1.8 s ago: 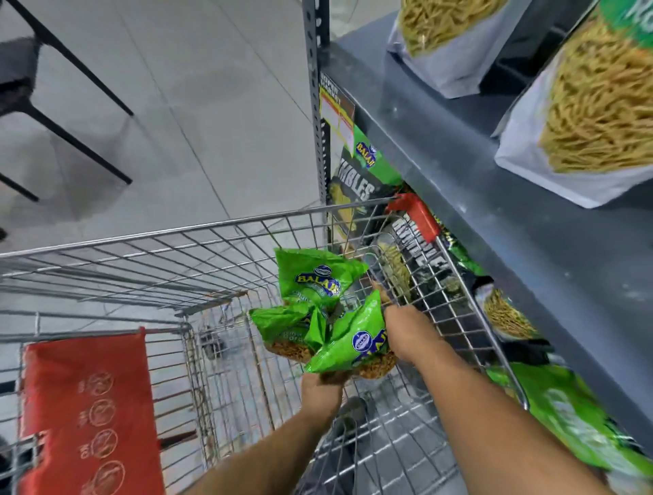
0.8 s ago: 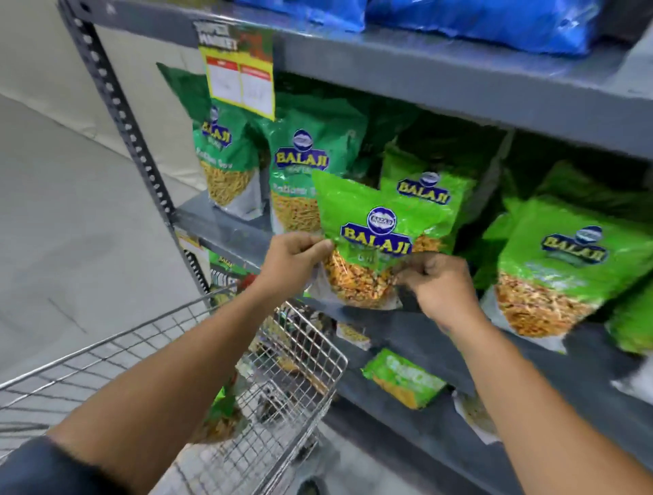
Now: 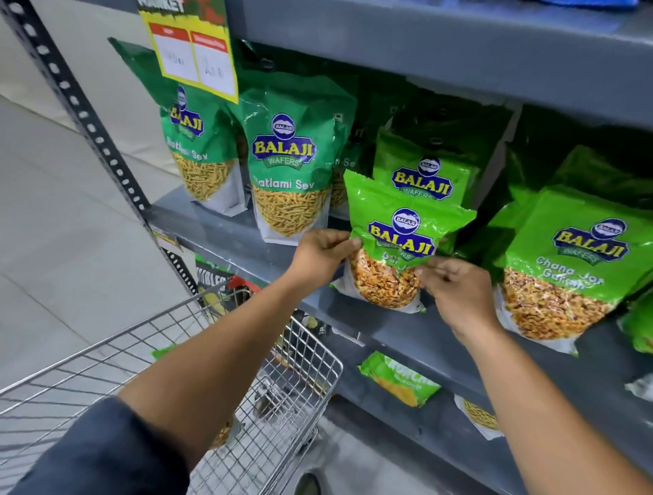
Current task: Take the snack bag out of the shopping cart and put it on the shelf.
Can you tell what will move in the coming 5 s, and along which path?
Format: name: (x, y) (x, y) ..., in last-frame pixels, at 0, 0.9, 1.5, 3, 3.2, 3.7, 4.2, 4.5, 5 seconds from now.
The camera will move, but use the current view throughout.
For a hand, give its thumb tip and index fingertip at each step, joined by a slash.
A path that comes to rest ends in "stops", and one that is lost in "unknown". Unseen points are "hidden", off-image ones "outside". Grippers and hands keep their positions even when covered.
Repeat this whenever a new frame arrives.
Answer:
green Balaji Chana Jor Garam bag: (182, 418) (182, 418) (194, 421) (591, 332) (585, 327) (564, 328) stops
left hand: (357, 244)/(364, 248) (159, 453)/(147, 440) (169, 447)/(175, 446) (531, 336)/(513, 363) (531, 332)/(502, 354) (376, 378)/(376, 369) (163, 403)/(152, 406) (179, 388)/(174, 375) (183, 384)/(182, 389)
right hand: (415, 269)/(416, 263) (231, 417)/(237, 398) (220, 423)/(224, 412) (627, 351)/(619, 341) (626, 352)/(616, 342) (531, 413)/(519, 392) (232, 388)/(236, 374) (219, 379)/(224, 373) (219, 371)/(226, 379)

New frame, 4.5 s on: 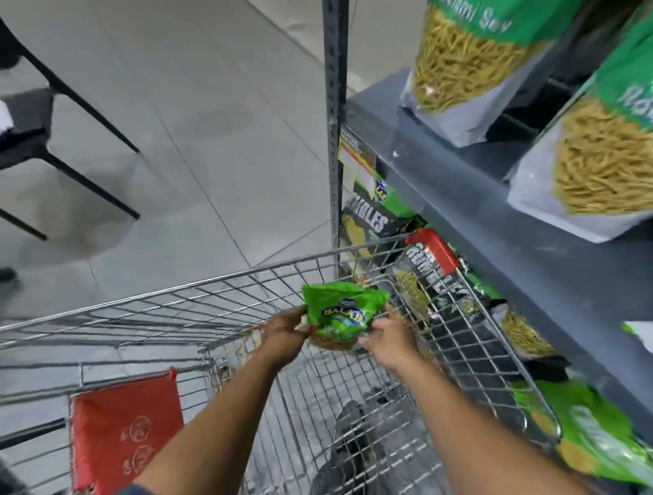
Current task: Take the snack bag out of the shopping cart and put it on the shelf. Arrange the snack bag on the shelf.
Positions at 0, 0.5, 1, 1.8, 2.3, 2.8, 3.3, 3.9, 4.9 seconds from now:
green Balaji Chana Jor Garam bag: (340, 316) (348, 325) (578, 421) hidden hidden hidden hidden hidden hidden
left hand: (316, 329)/(311, 310) (323, 329)/(324, 337) (546, 427)/(495, 444) unknown
right hand: (360, 340)/(364, 332) (370, 338)/(376, 352) outside unknown

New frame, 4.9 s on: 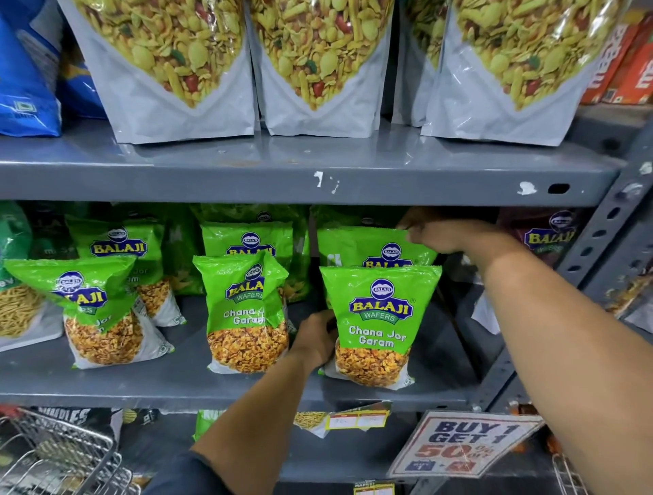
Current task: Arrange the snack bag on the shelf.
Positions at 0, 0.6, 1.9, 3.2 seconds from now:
green Balaji Chana Jor Garam bag: (90, 311) (90, 311) (90, 311) (107, 306)
green Balaji Chana Jor Garam bag: (377, 253) (411, 247) (411, 247) hidden
left hand: (342, 326)/(344, 321) (245, 375)/(219, 358) (136, 379)/(93, 372) (105, 362)/(112, 341)
right hand: (407, 237)/(393, 234) (280, 258)/(304, 261) (116, 252)/(121, 257) (88, 270)/(114, 246)

